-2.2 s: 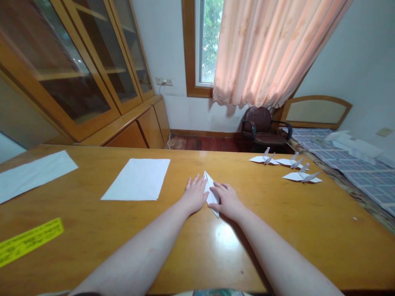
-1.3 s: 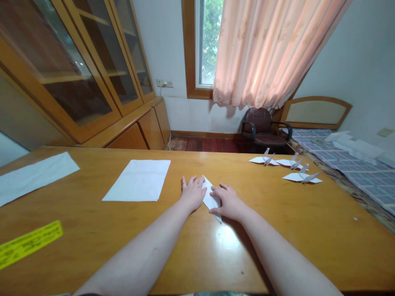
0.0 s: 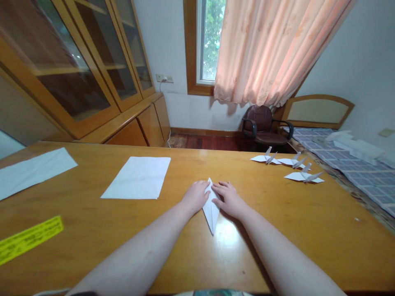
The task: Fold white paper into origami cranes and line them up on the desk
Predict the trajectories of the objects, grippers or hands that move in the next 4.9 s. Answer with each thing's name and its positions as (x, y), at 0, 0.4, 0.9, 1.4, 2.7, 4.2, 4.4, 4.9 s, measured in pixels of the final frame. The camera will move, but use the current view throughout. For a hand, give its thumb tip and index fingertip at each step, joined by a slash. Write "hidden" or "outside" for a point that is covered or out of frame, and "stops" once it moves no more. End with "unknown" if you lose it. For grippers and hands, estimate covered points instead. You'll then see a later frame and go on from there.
partly folded white origami paper: (210, 206) (211, 206) (211, 207) (212, 207) (210, 205) (209, 196) stops
left hand: (209, 191)/(211, 184) (210, 192)/(212, 184) (211, 194)/(212, 184) (211, 194)/(212, 187) (209, 196)/(213, 186) (210, 194)/(209, 196) stops
right hand: (214, 201)/(211, 186) (213, 201)/(210, 186) (216, 193)/(212, 184) (215, 189)/(213, 182) (215, 194)/(213, 183) stops

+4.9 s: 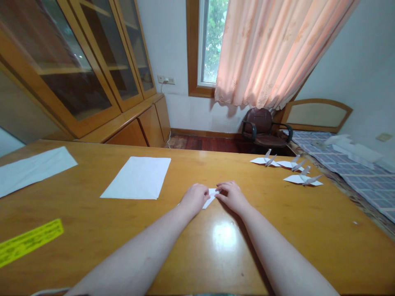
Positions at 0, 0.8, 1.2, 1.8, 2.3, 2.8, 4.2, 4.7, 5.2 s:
partly folded white origami paper: (209, 198) (209, 199) (207, 198) (199, 194) stops
left hand: (209, 197)/(208, 198) (208, 195)/(209, 192) (209, 197)/(212, 196) (209, 201)/(214, 197) (208, 202)/(213, 198) (209, 203)/(214, 197) (214, 205)/(216, 197) (215, 208)/(213, 204) (205, 214)/(206, 214)
right hand: (216, 194)/(216, 192) (216, 190)/(217, 191) (216, 190)/(217, 191) (215, 192)/(218, 187) (219, 191)/(219, 182) (224, 188)/(221, 182) (220, 190)/(220, 182) stops

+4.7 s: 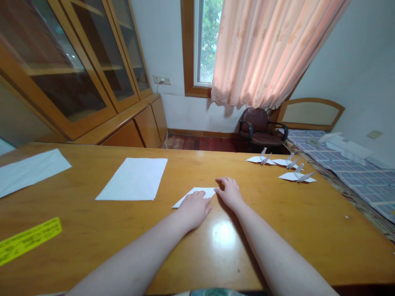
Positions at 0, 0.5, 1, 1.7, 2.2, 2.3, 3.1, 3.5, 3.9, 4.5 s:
partly folded white origami paper: (197, 194) (199, 195) (198, 195) (203, 188) (203, 189) (203, 188) (206, 189) stops
left hand: (211, 207)/(210, 203) (202, 213)/(203, 213) (207, 223)/(205, 205) (216, 222)/(209, 196) (204, 214)/(193, 197) (203, 211)/(190, 199) (210, 202)/(206, 184) (204, 204)/(191, 191) (200, 192)/(196, 180) (208, 201)/(209, 192)
right hand: (216, 189)/(217, 181) (216, 189)/(217, 181) (219, 187)/(218, 181) (212, 194)/(206, 184) (213, 194)/(206, 185) (213, 195)/(206, 186) (211, 195)/(207, 184) (212, 194)/(213, 180) (212, 194)/(213, 182) (211, 199)/(208, 189)

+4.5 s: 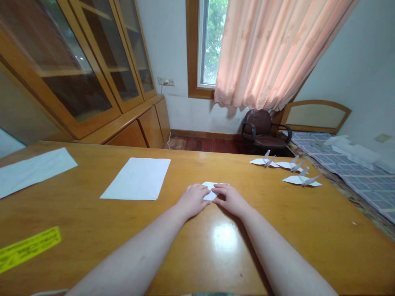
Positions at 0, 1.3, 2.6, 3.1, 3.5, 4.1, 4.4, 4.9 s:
left hand: (211, 203)/(212, 194) (209, 200)/(211, 195) (210, 201)/(210, 197) (209, 195)/(208, 197) (208, 194)/(206, 194) (211, 201)/(211, 196) (212, 206)/(208, 197) (207, 208)/(200, 202)
right hand: (214, 201)/(211, 191) (217, 201)/(214, 189) (216, 201)/(214, 194) (217, 194)/(215, 194) stops

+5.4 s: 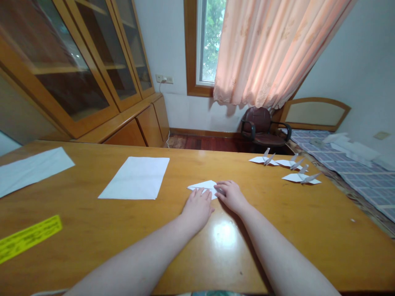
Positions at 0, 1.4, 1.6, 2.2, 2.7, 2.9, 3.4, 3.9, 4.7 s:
partly folded white origami paper: (208, 189) (213, 196) (214, 194) (214, 194) (215, 194) (216, 194) (217, 193) (212, 193) (213, 193)
left hand: (214, 208)/(213, 194) (211, 199)/(214, 198) (214, 204)/(215, 198) (214, 207)/(215, 201) (214, 207)/(215, 200) (214, 207)/(215, 200) (215, 206)/(216, 199) (213, 203)/(211, 197) (213, 198)/(210, 196)
right hand: (216, 194)/(214, 188) (218, 193)/(217, 194) (218, 192)/(217, 194) (219, 193)/(219, 185) (217, 199)/(217, 182) (218, 200)/(219, 181) (221, 203)/(222, 181) (219, 203)/(214, 194) (218, 197)/(216, 198)

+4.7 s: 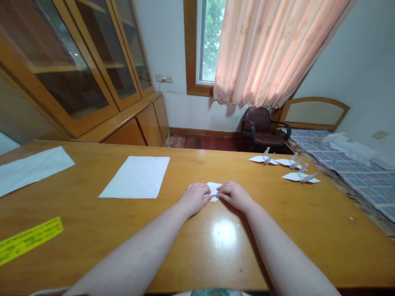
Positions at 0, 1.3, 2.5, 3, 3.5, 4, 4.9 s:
partly folded white origami paper: (213, 192) (213, 191) (210, 192) (211, 194) (210, 197) (211, 202) (212, 201)
left hand: (213, 197)/(210, 195) (213, 202)/(213, 197) (211, 215)/(205, 207) (207, 192)/(204, 191) (211, 198)/(207, 186) (213, 202)/(210, 194) (211, 203)/(208, 187)
right hand: (217, 196)/(216, 197) (216, 193)/(221, 189) (222, 191)/(227, 185) (219, 194)/(213, 191) (214, 199)/(214, 193) (214, 202)/(215, 196) (216, 198)/(215, 197)

